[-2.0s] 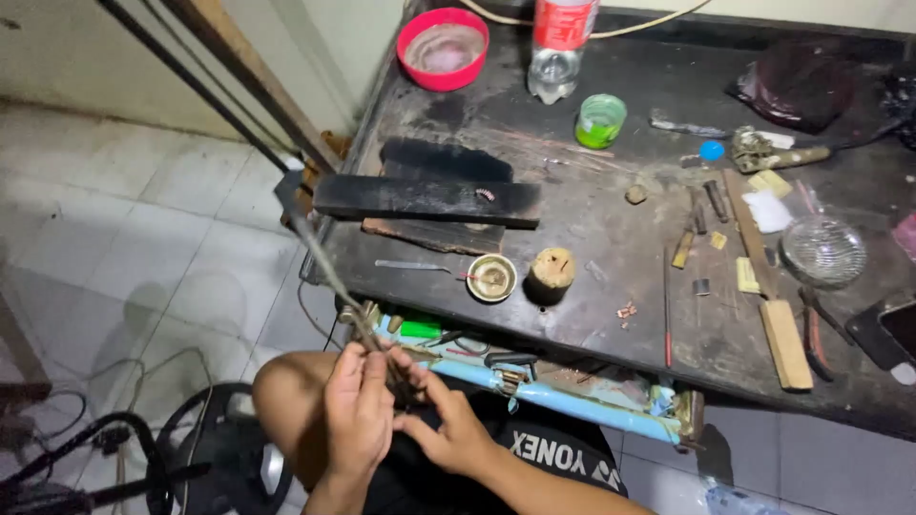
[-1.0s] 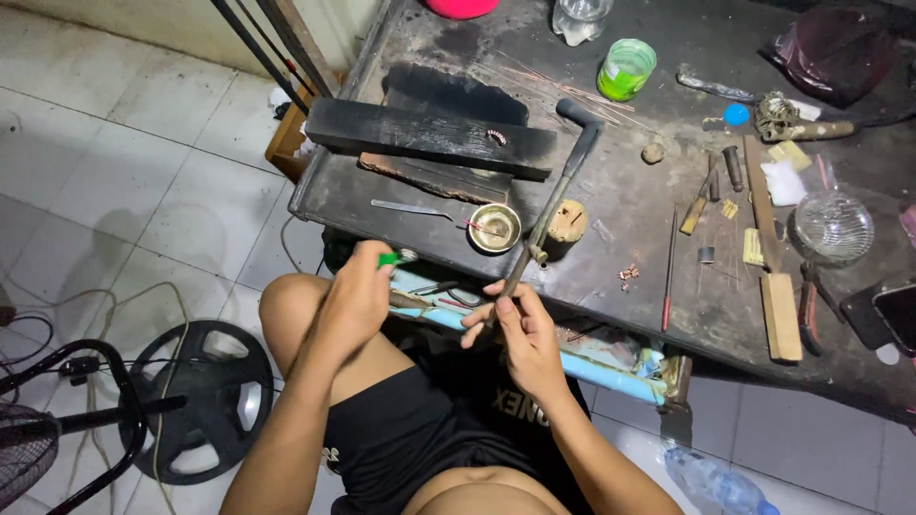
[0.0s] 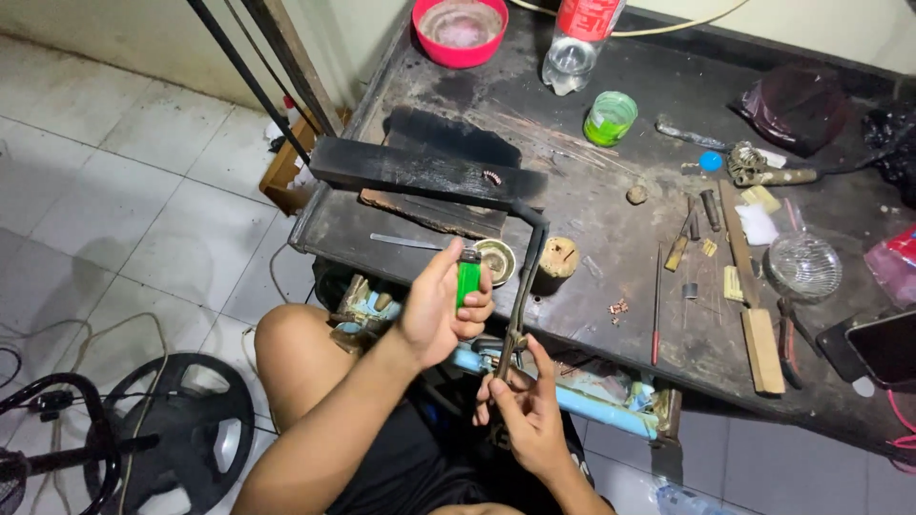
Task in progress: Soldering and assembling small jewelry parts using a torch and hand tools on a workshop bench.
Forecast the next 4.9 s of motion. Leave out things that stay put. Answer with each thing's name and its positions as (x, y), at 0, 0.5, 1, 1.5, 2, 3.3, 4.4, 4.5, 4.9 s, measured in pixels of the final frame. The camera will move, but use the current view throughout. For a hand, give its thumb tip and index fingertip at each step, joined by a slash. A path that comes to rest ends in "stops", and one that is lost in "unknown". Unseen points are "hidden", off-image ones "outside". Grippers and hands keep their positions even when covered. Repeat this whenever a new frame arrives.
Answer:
metal gas torch: (517, 320) (505, 317) (503, 309) (442, 298) (434, 290) (433, 290) (420, 291) (426, 289) (440, 292)
green lighter: (468, 279) (489, 256) (490, 271) (427, 295) stops
left hand: (454, 240)/(480, 283) (481, 216)/(500, 248) (478, 237)/(504, 271) (446, 352)/(441, 329) (428, 334)/(421, 302) (429, 339)/(422, 306) (423, 339)/(405, 309) (427, 338)/(412, 308) (438, 335)/(428, 310)
right hand: (495, 391)/(529, 334) (480, 396)/(509, 339) (477, 383)/(508, 325) (439, 369)/(451, 307) (419, 425)/(407, 410) (427, 429)/(420, 400) (532, 363)/(524, 354) (531, 361)/(524, 354) (535, 354)/(527, 348)

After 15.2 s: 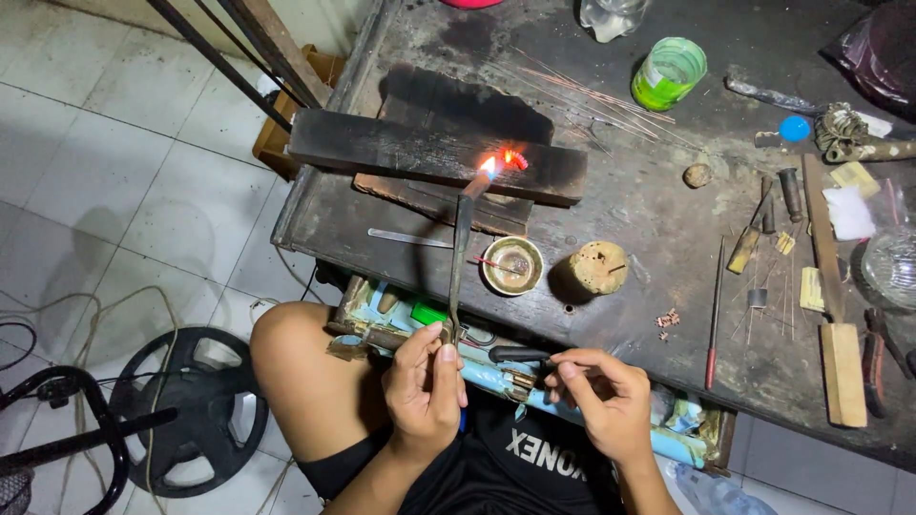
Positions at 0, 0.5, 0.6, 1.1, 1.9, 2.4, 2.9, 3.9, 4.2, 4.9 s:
metal gas torch: (454, 302) (455, 298) (457, 297) (461, 292) (465, 285) (1, 220) (278, 103) hidden hidden hidden
metal tweezers: (411, 237) (411, 237) (411, 237) (411, 237) (411, 237) (411, 237) (411, 237) (429, 243) (434, 220) (486, 149)
light blue tool drawer: (521, 375) (521, 375) (521, 375) (521, 375) (521, 375) (521, 375) (537, 375) (533, 409) (520, 425) (571, 434)
left hand: (451, 354)/(441, 326) (451, 349)/(441, 323) (453, 348)/(445, 320) (455, 343)/(446, 314) (462, 335)/(453, 301) (35, 253)/outside (283, 111)/(288, 100) (413, 259)/(424, 243) (412, 231)/(428, 218) (479, 155)/(494, 132)
right hand: (565, 369)/(555, 363) (564, 371)/(555, 365) (564, 371)/(555, 365) (564, 373)/(554, 368) (567, 371)/(558, 363) (567, 371)/(558, 363) (544, 384)/(546, 371) (496, 434)/(506, 408) (471, 497)/(484, 471) (536, 440)/(535, 431)

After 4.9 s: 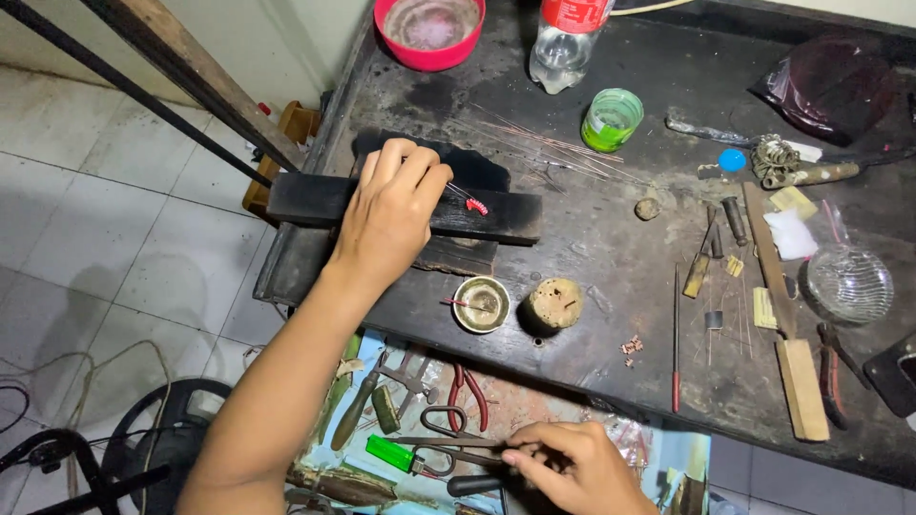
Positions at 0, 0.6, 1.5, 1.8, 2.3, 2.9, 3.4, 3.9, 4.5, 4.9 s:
metal tweezers: (449, 187) (453, 189) (466, 298) (467, 298) (457, 282) (409, 34) (414, 40) (415, 40) outside outside
small curved jewelry piece: (477, 206) (477, 207) (461, 300) (460, 302) (468, 274) (423, 33) (425, 39) (424, 41) (420, 7) outside
left hand: (435, 193)/(445, 172) (436, 194)/(449, 175) (477, 314)/(480, 288) (482, 317)/(484, 295) (467, 307)/(479, 276) (397, 42)/(392, 33) (395, 52)/(394, 38) (397, 54)/(397, 39) outside outside
right hand: (510, 458)/(510, 450) (527, 426)/(532, 427) (531, 421)/(536, 420) (532, 419)/(537, 418) (534, 418)/(536, 419) (528, 422)/(540, 426) (529, 424)/(539, 428) (530, 426)/(539, 429) stops

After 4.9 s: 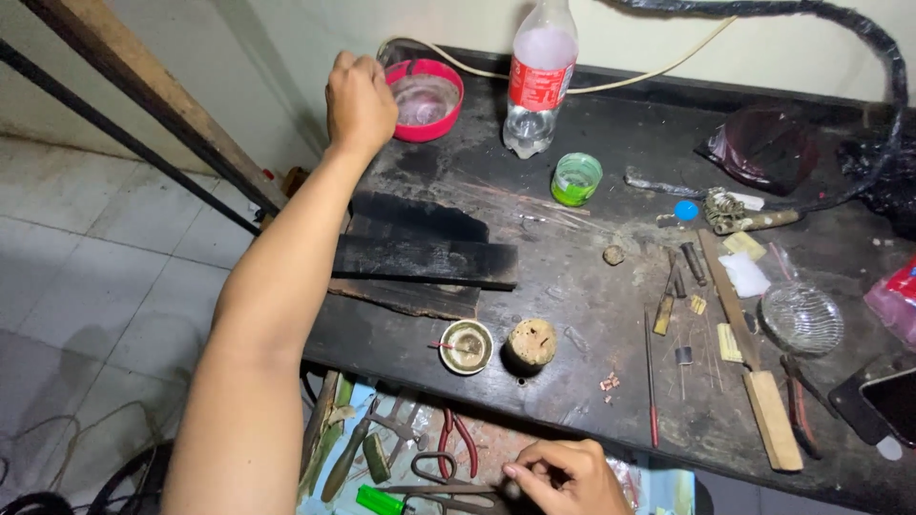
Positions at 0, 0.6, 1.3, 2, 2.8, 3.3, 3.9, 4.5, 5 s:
metal tweezers: (386, 70) (387, 54) (394, 336) (411, 437) (334, 378) (247, 274) (261, 263) (249, 300) hidden
small curved jewelry piece: (409, 67) hidden hidden (479, 409) (535, 336) (566, 296) (519, 261) (447, 162) (467, 180)
long black soldering block: (392, 260) (392, 260) (392, 260) (392, 260) (392, 260) (392, 260) (392, 263) (348, 234) (343, 231)
left hand: (372, 80)/(382, 83) (384, 63)/(386, 53) (423, 330)/(432, 325) (415, 442)/(426, 435) (330, 400)/(334, 385) (247, 291)/(245, 282) (258, 272)/(264, 263) (246, 319)/(244, 310) (347, 266)/(353, 253)
right hand: (512, 472)/(522, 474) (514, 480)/(519, 480) (529, 451)/(531, 424) (482, 436)/(494, 391) unknown

